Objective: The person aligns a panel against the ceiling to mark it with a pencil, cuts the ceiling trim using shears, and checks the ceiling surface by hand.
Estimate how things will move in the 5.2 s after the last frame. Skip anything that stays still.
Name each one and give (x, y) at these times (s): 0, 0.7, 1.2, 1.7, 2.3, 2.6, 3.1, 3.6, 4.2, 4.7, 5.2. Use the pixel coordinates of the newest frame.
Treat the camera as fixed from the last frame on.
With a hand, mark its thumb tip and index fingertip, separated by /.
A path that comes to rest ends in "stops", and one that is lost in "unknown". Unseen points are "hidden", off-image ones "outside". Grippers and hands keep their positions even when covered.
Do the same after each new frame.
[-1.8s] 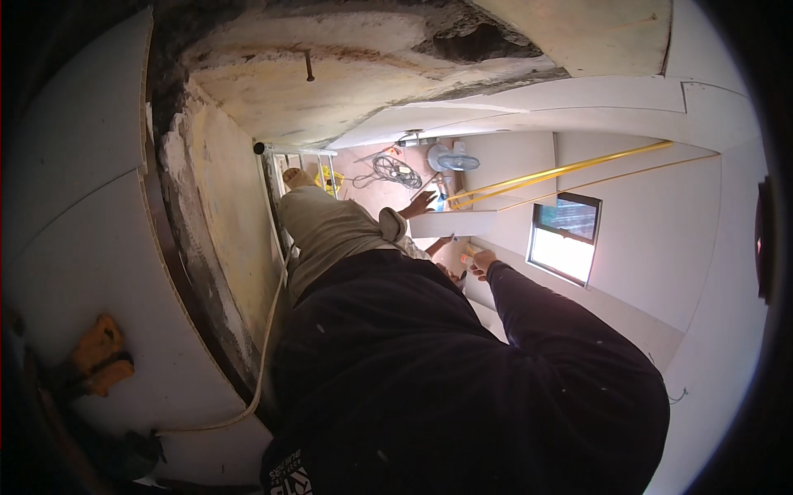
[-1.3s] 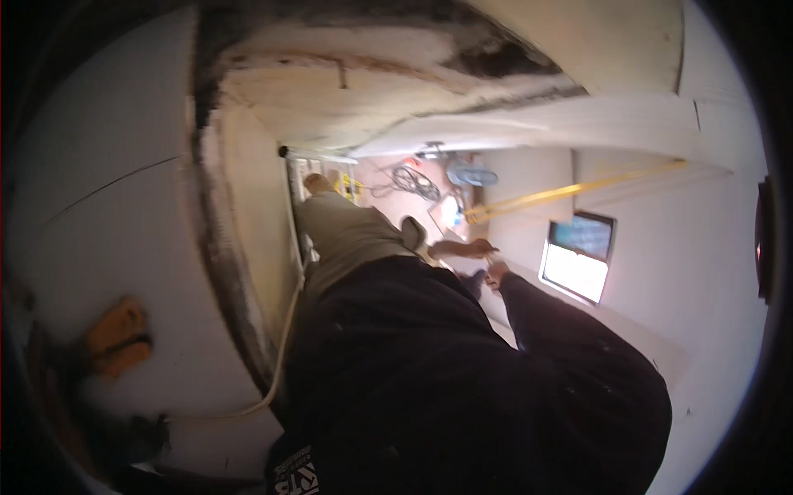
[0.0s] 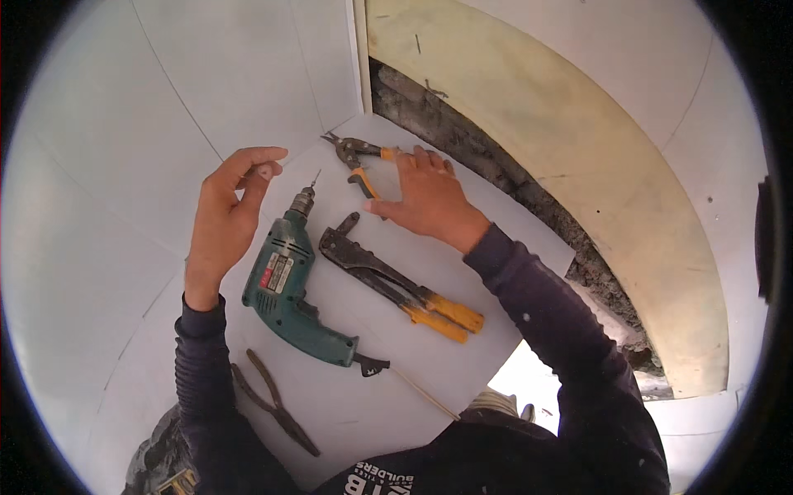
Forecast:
orange-handled tin snips: (362, 160) (388, 157) (658, 154) (696, 112) (704, 91) (702, 80) (699, 68) stops
left hand: (267, 167)/(280, 156) (231, 152)/(241, 143) (522, 41)/(542, 8) unknown
right hand: (372, 208)/(401, 152) (404, 194)/(418, 168) (604, 209)/(617, 150) (660, 136)/(660, 119) (669, 118)/(674, 114) (667, 108)/(675, 108) (664, 93)/(673, 99) (662, 86)/(672, 97) (661, 77)/(670, 97) (662, 74)/(671, 96) (660, 84)/(670, 106)

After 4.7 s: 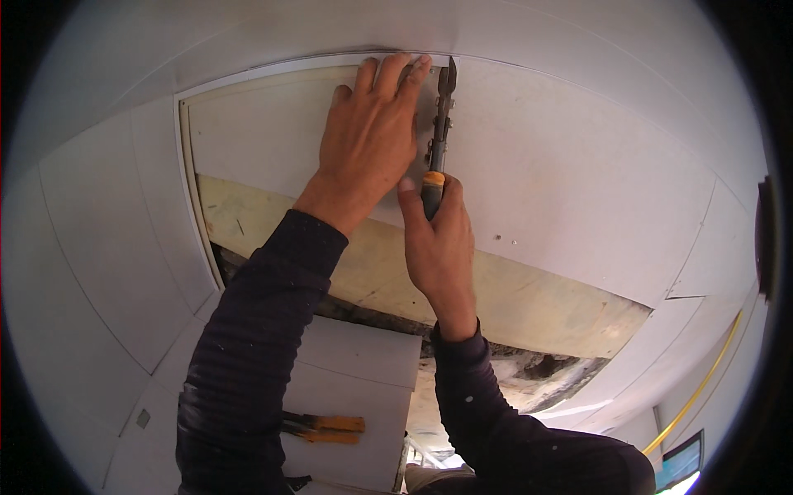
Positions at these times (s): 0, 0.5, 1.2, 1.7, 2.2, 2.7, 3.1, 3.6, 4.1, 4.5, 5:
orange-handled tin snips: (437, 151) (437, 157) (442, 188) (444, 180) (459, 196) (435, 202) (436, 191) (457, 197) (463, 186) (462, 181) (454, 180)
left hand: (407, 110)/(422, 63) (403, 111)/(422, 64) (415, 105)/(411, 90) (415, 94)/(413, 82) (434, 91)/(429, 77) (442, 69)/(439, 61) (441, 68)/(441, 63) (444, 101)/(431, 106) (425, 101)/(417, 97) (440, 98)/(440, 108) (454, 106)/(451, 116)
right hand: (407, 184)/(431, 187) (407, 193)/(432, 196) (486, 204)/(396, 204) (487, 197)/(398, 198) (454, 222)/(427, 230) (427, 235)/(407, 227) (437, 224)/(403, 225) (455, 232)/(431, 220) (500, 207)/(418, 217) (508, 195)/(418, 212) (491, 191)/(411, 206)

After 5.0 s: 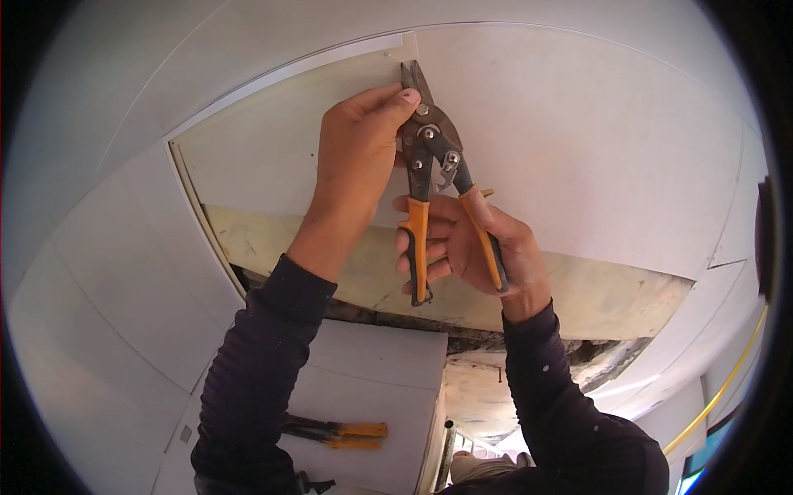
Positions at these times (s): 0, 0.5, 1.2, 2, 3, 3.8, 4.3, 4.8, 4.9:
orange-handled tin snips: (437, 173) (451, 174) (488, 165) (449, 180) (471, 162) (474, 163) (471, 164) (462, 166) (464, 166)
left hand: (416, 90)/(422, 100) (424, 97)/(422, 97) (377, 47)/(390, 53) (402, 84)/(405, 92) (425, 76)/(433, 82) (397, 70)/(390, 66) (395, 66)/(387, 67) stops
right hand: (480, 179)/(398, 208) (479, 192)/(423, 208) (489, 205)/(495, 225) (467, 198)/(438, 223) (495, 174)/(451, 212) (495, 180)/(459, 206) (478, 185)/(472, 192) (468, 190)/(456, 196) (466, 192)/(455, 195)

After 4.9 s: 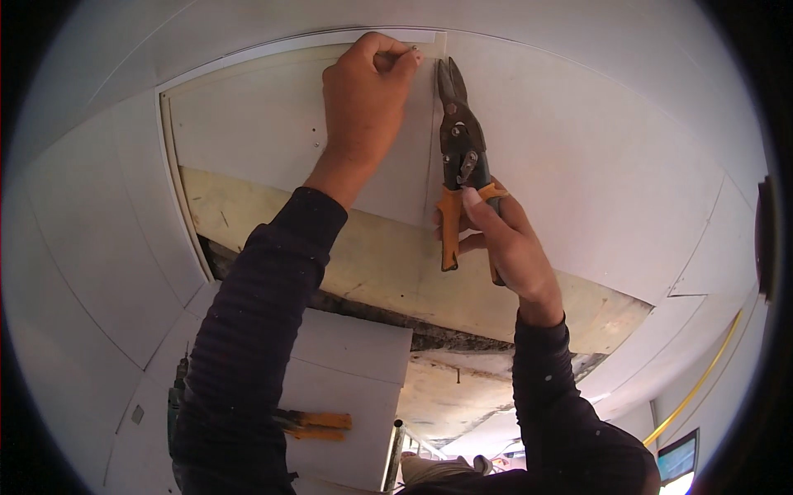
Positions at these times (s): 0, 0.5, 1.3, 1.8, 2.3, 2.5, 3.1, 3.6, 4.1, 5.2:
orange-handled tin snips: (463, 166) (459, 164) (469, 162) (424, 179) (407, 168) (407, 149) (403, 130) (449, 107) (440, 106) (437, 136)
left hand: (418, 57)/(407, 58) (443, 111)/(433, 118) (426, 102)/(427, 110) (397, 75)/(391, 77) (388, 33)/(384, 48) (381, 34)/(375, 50) (397, 35)/(390, 60) (411, 35)/(425, 57) (410, 47)/(420, 64) (383, 33)/(381, 45)
right hand: (465, 189)/(448, 193) (449, 191)/(449, 192) (490, 180)/(445, 192) (431, 209)/(382, 205) (442, 186)/(350, 185) (447, 163)/(346, 159) (435, 143)/(348, 119) (472, 119)/(423, 87) (462, 107)/(396, 97) (476, 135)/(398, 154)

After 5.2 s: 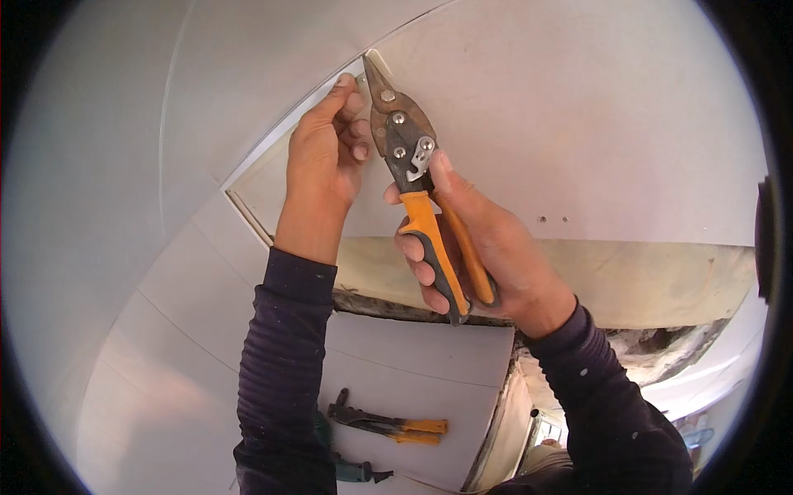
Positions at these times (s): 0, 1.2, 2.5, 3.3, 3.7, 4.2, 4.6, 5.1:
orange-handled tin snips: (413, 167) (510, 81) (502, 64) (536, 94) (538, 94) (539, 95) (544, 92) (548, 90)
left hand: (342, 76)/(352, 84) (354, 76)/(370, 78) (356, 75)/(376, 79) (383, 59)/(402, 73) (383, 46)/(404, 59) (379, 45)/(403, 51) (381, 44)/(399, 46) (390, 49)/(412, 52)
right hand: (451, 146)/(388, 199) (520, 52)/(547, 118) (515, 105)/(548, 60) (547, 113)/(563, 122) (550, 114)/(564, 123) (550, 115)/(564, 125) (551, 115)/(567, 126) (555, 108)/(571, 119)

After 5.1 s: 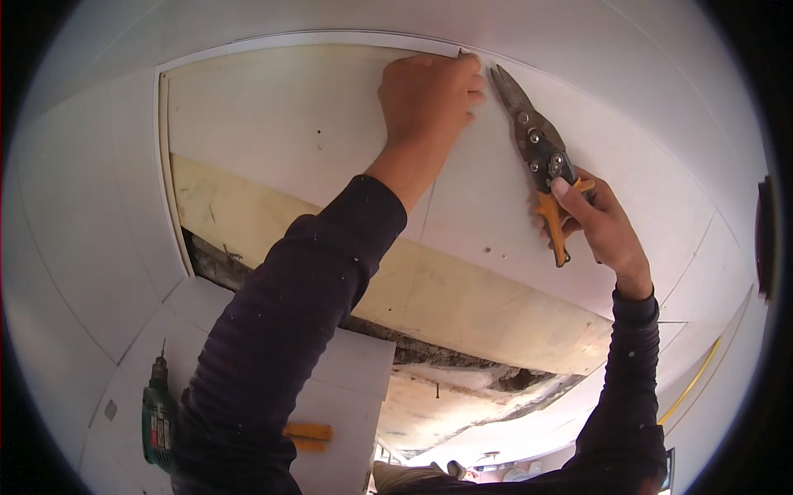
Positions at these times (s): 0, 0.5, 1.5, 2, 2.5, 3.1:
orange-handled tin snips: (548, 162) (540, 160) (535, 139) (529, 222) (445, 265) (428, 233)
left hand: (477, 58)/(470, 70) (464, 67)/(466, 85) (430, 114)/(428, 101) (425, 169)/(425, 166) (482, 235)/(453, 239) (416, 226)/(394, 215)
right hand: (555, 177)/(543, 187) (550, 176)/(540, 190) (545, 149)/(545, 171) (530, 242)/(513, 240) (441, 307)/(405, 299) (455, 243)/(370, 241)

